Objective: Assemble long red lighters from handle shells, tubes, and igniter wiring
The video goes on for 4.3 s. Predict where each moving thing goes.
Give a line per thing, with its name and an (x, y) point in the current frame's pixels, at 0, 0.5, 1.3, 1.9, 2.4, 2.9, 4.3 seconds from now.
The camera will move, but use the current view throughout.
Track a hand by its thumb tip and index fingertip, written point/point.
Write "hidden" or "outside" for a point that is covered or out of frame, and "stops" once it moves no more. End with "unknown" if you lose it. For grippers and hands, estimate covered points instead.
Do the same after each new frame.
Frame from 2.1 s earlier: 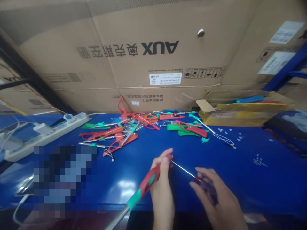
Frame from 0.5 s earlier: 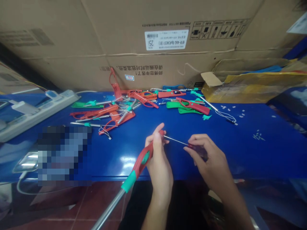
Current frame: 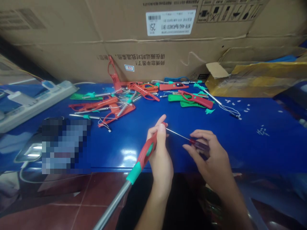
long red lighter with green collar: (145, 154) (146, 154) (146, 151) (149, 153) (136, 155) (142, 156) (142, 151)
small screwdriver: (189, 140) (190, 139) (189, 144) (189, 146) (190, 148) (188, 149) (187, 148)
left hand: (160, 124)/(166, 126) (162, 124)/(168, 128) (165, 124)/(171, 130) (165, 125)/(170, 133) (154, 128)/(161, 133) (159, 129)/(165, 135) (160, 125)/(166, 127)
right hand: (187, 144)/(191, 136) (189, 141)/(191, 135) (191, 144)/(190, 148) (190, 148)/(189, 147) (191, 152)/(191, 147) (189, 153)/(190, 149) (188, 151)/(187, 145)

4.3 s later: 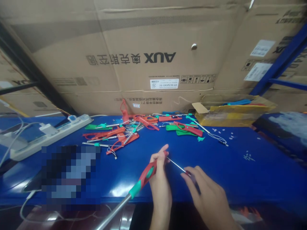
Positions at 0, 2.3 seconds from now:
long red lighter with green collar: (146, 175) (149, 185)
left hand: (161, 151)/(166, 153) (164, 155)/(168, 166)
right hand: (185, 175)/(184, 170) (193, 191)/(181, 182)

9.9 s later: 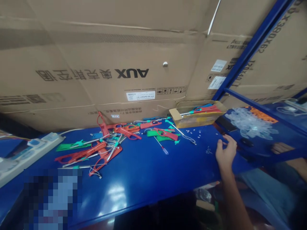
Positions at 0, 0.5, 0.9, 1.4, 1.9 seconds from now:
right hand: (219, 140)/(222, 136) (221, 141)/(224, 136) (220, 141)/(223, 137) (214, 141)/(217, 137) (212, 142)/(214, 140)

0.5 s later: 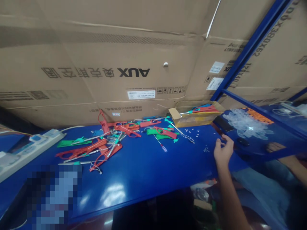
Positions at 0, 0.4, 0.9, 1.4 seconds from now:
right hand: (218, 139)/(221, 135) (217, 139)/(220, 135) (212, 140)/(214, 136) (210, 141)/(212, 138)

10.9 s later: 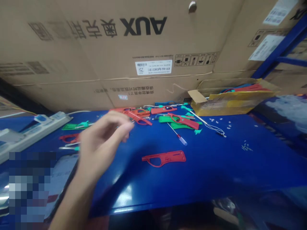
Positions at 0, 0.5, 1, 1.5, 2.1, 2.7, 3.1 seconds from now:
metal tube with green collar and wires: hidden hidden hidden hidden hidden (157, 91) (150, 119)
red handle shell with trigger loop: (138, 118) (131, 116) (130, 113) (126, 112) (129, 121) stops
left hand: (129, 121)/(129, 126) (150, 128)/(152, 126) (150, 132)/(150, 127) (142, 126)/(141, 127) (160, 109)/(157, 105) (151, 96)/(149, 96) (158, 127)/(157, 130)
right hand: outside/(150, 219) (181, 112)/(178, 113) (175, 126)/(173, 112) (179, 122)/(179, 109) (182, 124)/(177, 114) (181, 117)/(177, 108) (167, 135)/(156, 131)

